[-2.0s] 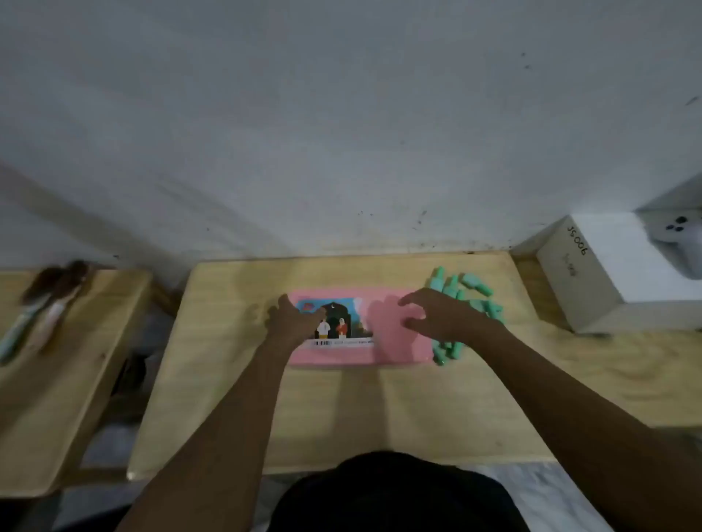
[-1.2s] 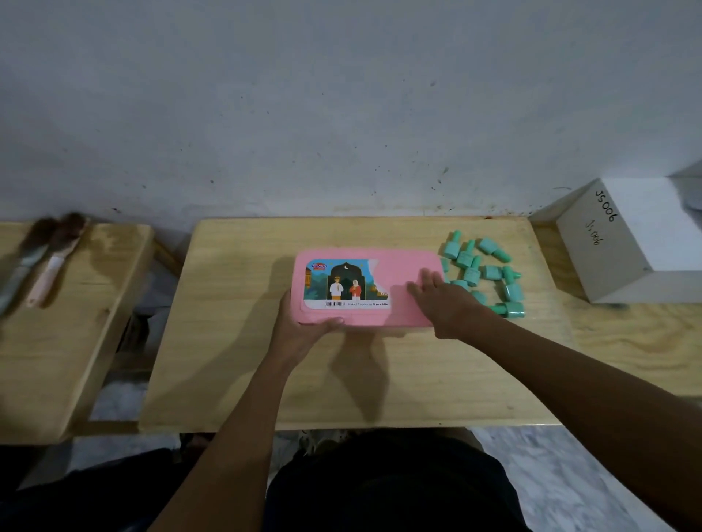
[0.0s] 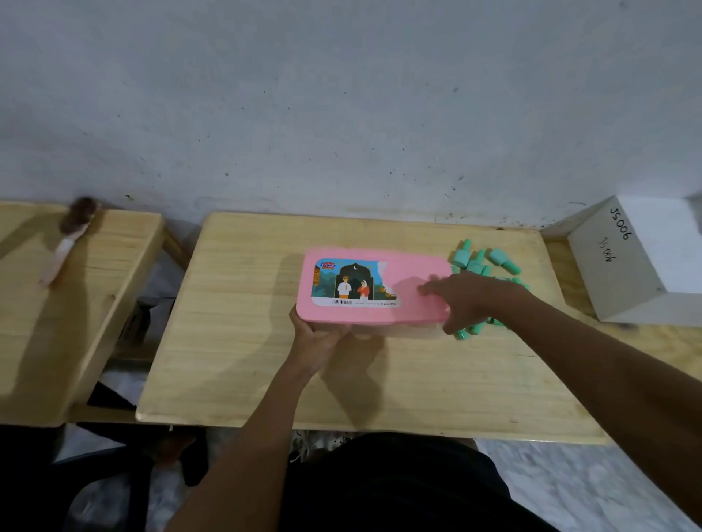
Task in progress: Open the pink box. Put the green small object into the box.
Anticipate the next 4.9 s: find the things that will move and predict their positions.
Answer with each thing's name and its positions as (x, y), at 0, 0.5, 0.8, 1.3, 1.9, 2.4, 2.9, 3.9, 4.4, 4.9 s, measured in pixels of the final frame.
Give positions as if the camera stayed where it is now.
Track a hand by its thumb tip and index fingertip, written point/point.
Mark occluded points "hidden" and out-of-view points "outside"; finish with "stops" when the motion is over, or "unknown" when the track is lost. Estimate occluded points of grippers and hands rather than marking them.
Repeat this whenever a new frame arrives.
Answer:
pink lid with picture label: (374, 286) (377, 271) (381, 236) (300, 253) (260, 316) (263, 321) stops
small green bottle: (515, 322) (515, 322) (515, 322) (515, 322) (515, 322) (515, 322) (515, 322) (527, 319) (533, 318) (540, 305)
small green bottle: (482, 314) (482, 314) (482, 314) (482, 314) (482, 314) (482, 314) (482, 314) hidden hidden (499, 262)
long thin wooden block: hidden hidden (367, 284) (367, 284) (367, 284) (367, 284) (338, 292) stops
left hand: (350, 326)/(313, 303) (348, 323)/(310, 300) (344, 318)/(304, 296) (279, 263)/(285, 253) (223, 306)/(217, 293) (284, 279)/(285, 284) (304, 283)/(300, 275) (479, 306)/(490, 302) (496, 319)/(496, 309) (508, 272)/(501, 269)
right hand: (446, 329)/(417, 284) (453, 293)/(423, 274) (439, 222)/(428, 213) (298, 297)/(278, 280) (334, 332)/(331, 319) (378, 293)/(383, 282) (373, 298)/(363, 292) (513, 327)/(508, 313) (532, 322)/(532, 322) (554, 291)/(541, 291)

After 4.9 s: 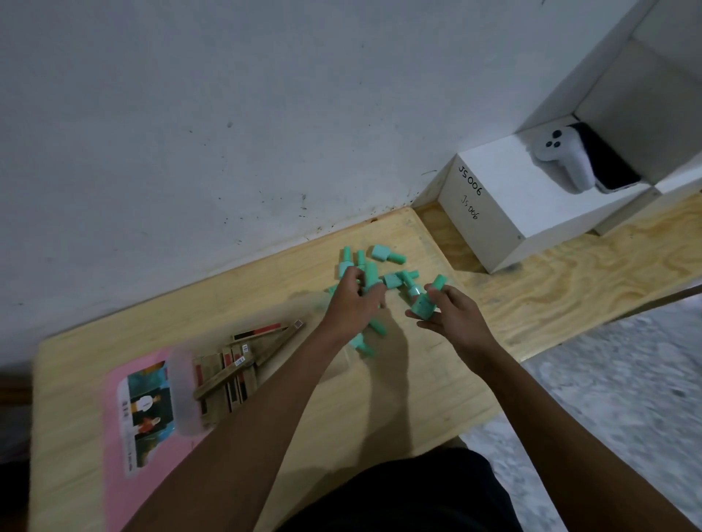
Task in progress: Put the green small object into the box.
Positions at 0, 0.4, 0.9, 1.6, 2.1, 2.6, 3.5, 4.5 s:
small green bottle: (426, 302) (339, 310) (322, 311) (318, 312) (316, 310) (320, 306) stops
small green bottle: (371, 277) (292, 318) (297, 325) (298, 313) stops
small green bottle: (361, 346) (361, 346) (361, 346) (361, 346) (361, 346) (361, 346) hidden (373, 300)
left hand: (382, 285)/(376, 283) (287, 302)/(303, 306) (298, 319)/(294, 317) (302, 315)/(303, 312) (305, 313)/(301, 306) (305, 309)/(297, 312) (365, 345)/(369, 329) (325, 300)/(332, 299)
right hand: (430, 287)/(421, 288) (337, 301)/(338, 293) (323, 314)/(323, 303) (323, 306)/(323, 296) (321, 306)/(320, 293) (351, 294)/(352, 281) (397, 318)/(398, 314) (395, 292)/(386, 311)

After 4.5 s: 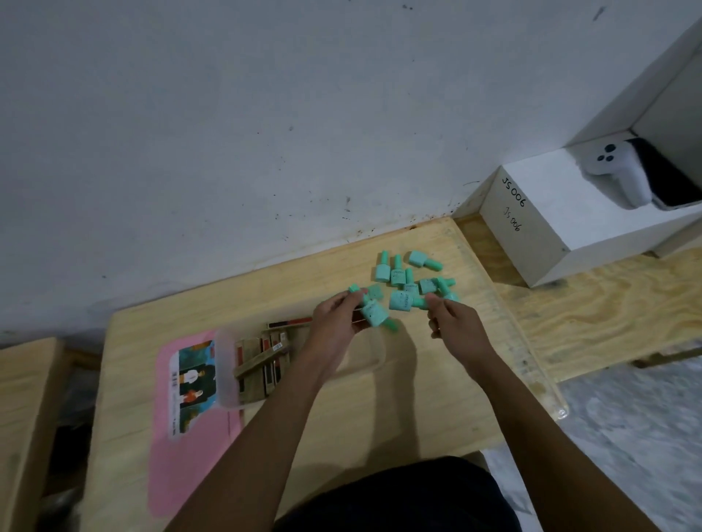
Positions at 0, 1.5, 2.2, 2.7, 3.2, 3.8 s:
small green bottle: (407, 301) (353, 308) (355, 312) stops
small green bottle: (371, 308) (337, 315) stops
small green bottle: (411, 284) (411, 284) (411, 284) (411, 284) (412, 278) (401, 268)
left hand: (361, 294)/(368, 295) (342, 319)/(341, 305) (344, 318)/(338, 302) (420, 293)/(414, 282) (419, 281)/(403, 288) (410, 275)/(407, 276)
right hand: (429, 293)/(419, 311) (355, 309)/(361, 300) (361, 304)/(367, 293) (453, 302)/(467, 293) (446, 299)/(457, 290) (458, 280)/(444, 283)

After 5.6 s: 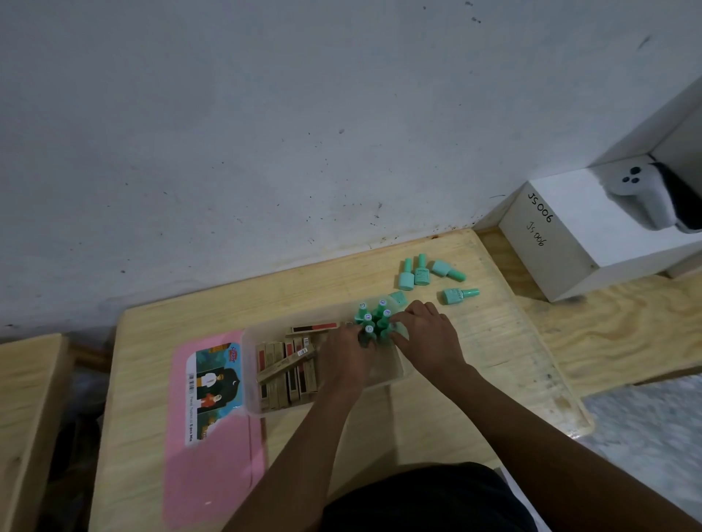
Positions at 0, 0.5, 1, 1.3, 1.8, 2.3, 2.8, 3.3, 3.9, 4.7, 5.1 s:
small green bottle: (458, 295) (458, 295) (458, 295) (458, 295) (458, 298) (443, 296) (398, 337) (391, 339) (391, 340) hidden hidden
small green bottle: (397, 299) (397, 299) (397, 299) (397, 299) (401, 293) (390, 268) (358, 338) (363, 352) (370, 345) hidden hidden
left hand: (373, 339)/(369, 330) (375, 340)/(368, 325) (407, 292)/(396, 285) (399, 295)/(383, 287) (405, 297)/(393, 283) (393, 271)/(384, 265) (365, 341)/(354, 342) (368, 354)/(362, 350) (371, 349)/(372, 344) (393, 312)/(379, 316) (424, 265)/(410, 257)
right hand: (392, 329)/(392, 314) (400, 332)/(400, 319) (482, 317)/(482, 319) (469, 292)/(469, 316) (465, 286)/(467, 302) (454, 288)/(453, 287) (395, 341)/(401, 332) (389, 344)/(397, 336) (393, 346)/(402, 339) (461, 317)/(460, 313) (470, 289)/(471, 280)

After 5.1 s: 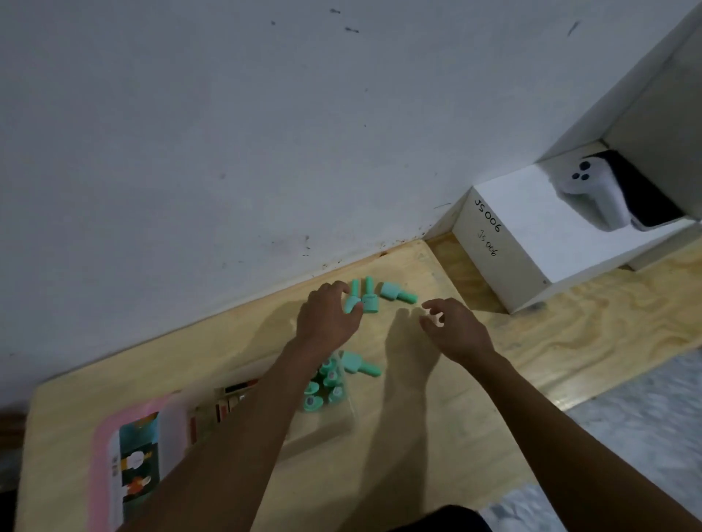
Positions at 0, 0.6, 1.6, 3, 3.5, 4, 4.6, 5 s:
small green bottle: (396, 293) (401, 287) (343, 418) (337, 398) (339, 406) stops
small green bottle: (371, 297) (374, 285) (300, 427) (316, 415) stops
small green bottle: (353, 297) (353, 297) (353, 297) (353, 297) (353, 297) (354, 298) (353, 287) (327, 313)
small green bottle: (359, 364) (359, 364) (359, 364) (359, 364) (362, 366) (394, 333) (405, 301) (389, 324)
left hand: (363, 300)/(350, 289) (373, 286)/(362, 289) (298, 420)/(283, 432) (327, 420)/(317, 420) (332, 408)/(322, 403) (350, 295)/(345, 296) (358, 285)/(349, 298) (319, 300)/(335, 296)
right hand: (420, 316)/(422, 303) (409, 290)/(413, 289) (341, 415)/(352, 411) (340, 412)/(345, 394) (365, 381)/(376, 350) (401, 331)/(405, 329) (417, 294)/(418, 303) (404, 316)/(406, 336)

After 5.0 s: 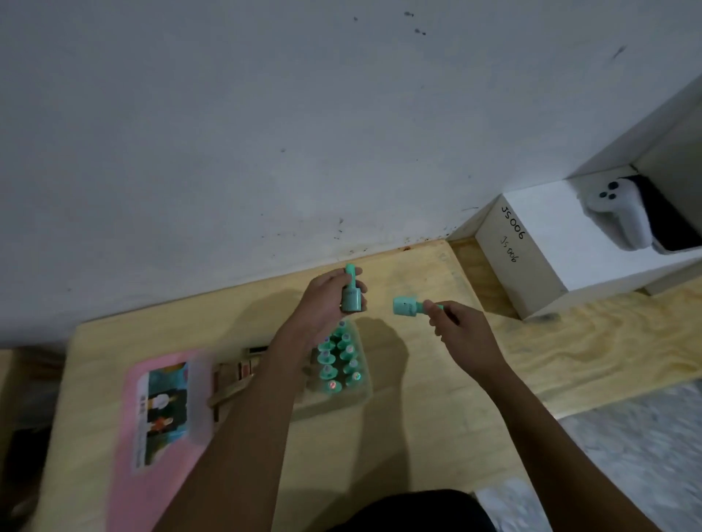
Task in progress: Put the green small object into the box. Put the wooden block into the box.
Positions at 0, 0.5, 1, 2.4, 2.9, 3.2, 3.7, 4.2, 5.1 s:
small green bottle: (351, 293) (321, 388) (324, 402) (335, 395) (331, 403) (329, 409) (329, 409) (329, 409) hidden
small green bottle: (411, 306) (368, 393) (355, 393) (352, 400) (345, 397) stops
long thin wooden block: (230, 389) (230, 389) (230, 389) (230, 389) (230, 389) (230, 390) (230, 392) (226, 394) (216, 398)
left hand: (349, 276)/(363, 276) (325, 373)/(322, 370) (324, 392)/(319, 387) (347, 395)/(334, 398) (341, 401)/(330, 400) (256, 374)/(250, 369) (190, 397)/(198, 399) (192, 396)/(192, 391) (191, 397)/(190, 390)
right hand: (426, 300)/(425, 320) (364, 386)/(376, 380) (350, 386)/(367, 375) (357, 388)/(363, 379) (359, 389)/(363, 370) (339, 381)/(339, 357) (257, 393)/(251, 368) (243, 371)/(244, 368) (220, 368)/(228, 380)

